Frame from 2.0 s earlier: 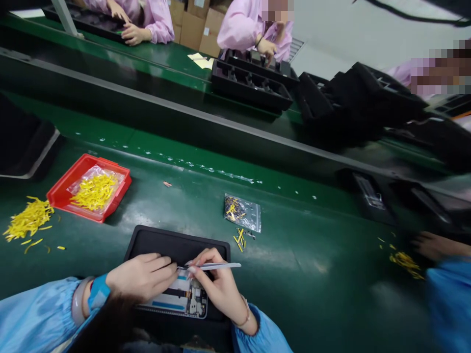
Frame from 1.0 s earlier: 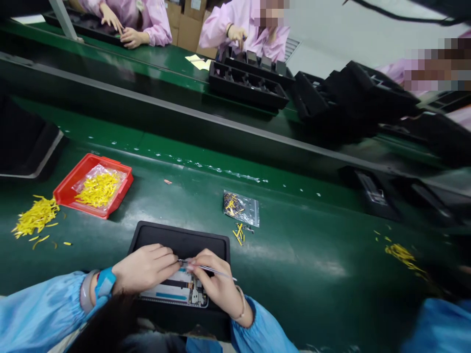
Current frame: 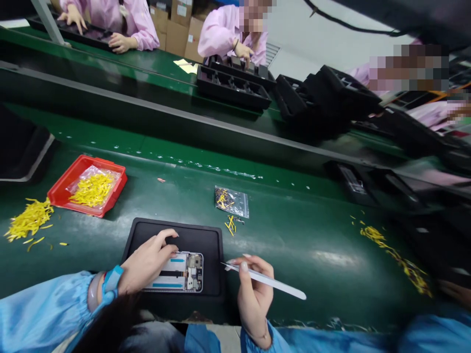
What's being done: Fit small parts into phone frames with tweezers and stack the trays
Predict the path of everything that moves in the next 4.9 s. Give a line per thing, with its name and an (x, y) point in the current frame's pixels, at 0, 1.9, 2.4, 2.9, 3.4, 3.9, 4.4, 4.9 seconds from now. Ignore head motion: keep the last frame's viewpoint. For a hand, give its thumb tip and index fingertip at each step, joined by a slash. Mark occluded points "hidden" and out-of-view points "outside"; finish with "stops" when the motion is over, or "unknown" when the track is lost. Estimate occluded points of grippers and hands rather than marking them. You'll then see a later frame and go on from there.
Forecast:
silver tweezers: (265, 279) hidden (242, 183) (245, 219) (238, 220) (223, 220) (219, 210) (178, 207)
black tray with phone frame: (173, 265) hidden (236, 145) stops
black tray with phone frame: hidden outside outside (72, 229) (172, 260) (170, 263) stops
small flex part with yellow backing: hidden hidden hidden hidden (229, 224) (207, 216) (187, 215) (163, 205)
left hand: (167, 249)/(175, 252) outside outside unknown

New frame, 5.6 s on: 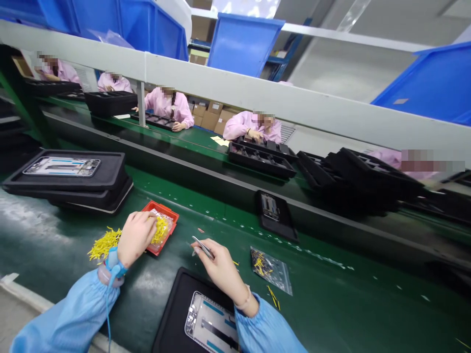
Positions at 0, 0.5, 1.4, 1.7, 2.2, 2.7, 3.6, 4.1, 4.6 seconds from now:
silver tweezers: (203, 247) (191, 247) (175, 254) (175, 218) (210, 219) (165, 201) (286, 325) (275, 332) (272, 330)
small flex part with yellow backing: (191, 249) (179, 245) (170, 245) (146, 248) (189, 272) hidden hidden (232, 313) (234, 315)
left hand: (156, 223)/(158, 227) (176, 246)/(180, 245) (166, 249)/(172, 252) (148, 249)/(152, 251) (180, 272)/(183, 279) (196, 304)/(199, 310) (226, 346)/outside (225, 314)/(232, 323) (224, 315)/(230, 322)
right hand: (196, 247)/(190, 250) (186, 247)/(182, 243) (173, 249)/(170, 248) (170, 219)/(166, 223) (195, 223)/(192, 227) (155, 212)/(161, 212) (268, 325)/(270, 321) (254, 328)/(258, 328) (250, 323)/(255, 327)

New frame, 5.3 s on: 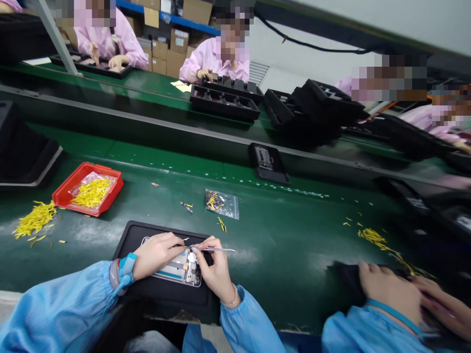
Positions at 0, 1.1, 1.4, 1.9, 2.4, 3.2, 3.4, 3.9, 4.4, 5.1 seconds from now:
left hand: (181, 251)/(184, 252) (177, 246)/(178, 251) (177, 243)/(179, 250) (175, 243)/(177, 251) (171, 248)/(177, 250) stops
right hand: (197, 247)/(200, 251) (194, 245)/(202, 245) (192, 246)/(199, 245) (188, 246)/(186, 247) (189, 245)/(189, 247) (188, 247)/(188, 248) (194, 246)/(195, 246) (190, 246)/(190, 247) (192, 247)/(190, 250) (193, 250)/(190, 253)

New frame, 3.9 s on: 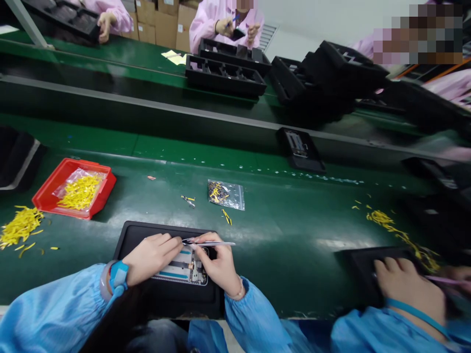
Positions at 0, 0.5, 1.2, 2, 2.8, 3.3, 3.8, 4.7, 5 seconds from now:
silver tweezers: (210, 244) (211, 245) (213, 250) (216, 244) (234, 241) (207, 245) (204, 244) (206, 240) (203, 243)
left hand: (172, 248)/(182, 246) (172, 246)/(182, 244) (174, 246)/(181, 246) (173, 243)/(180, 244) (161, 246)/(181, 241) (168, 241)/(180, 241) stops
right hand: (194, 243)/(194, 245) (196, 244)/(194, 247) (197, 247)/(194, 252) (202, 243)/(195, 242) (214, 239)/(212, 233) (192, 246)/(190, 245) (190, 244)/(189, 245) (190, 243)/(191, 242) (186, 243)/(187, 247)

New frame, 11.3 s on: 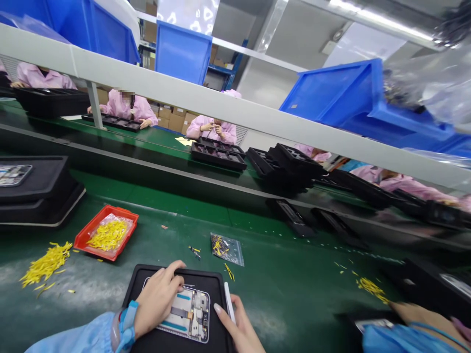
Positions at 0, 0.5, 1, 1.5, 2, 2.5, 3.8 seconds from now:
silver tweezers: (229, 304) (245, 231) (226, 223) (210, 245) (201, 243) (198, 242) (174, 259)
black tray with phone frame: (179, 311) (213, 221) (216, 207) stops
black tray with phone frame: (15, 176) (15, 176) outside outside hidden hidden (183, 322)
left hand: (174, 283)/(181, 288) (48, 225)/(55, 208) outside (14, 231)/(4, 221) unknown
right hand: (220, 301)/(220, 301) (229, 226)/(243, 238) (215, 224)/(221, 225) (205, 252)/(204, 250) (200, 249)/(200, 250) (198, 249)/(198, 250) (180, 263)/(167, 260)

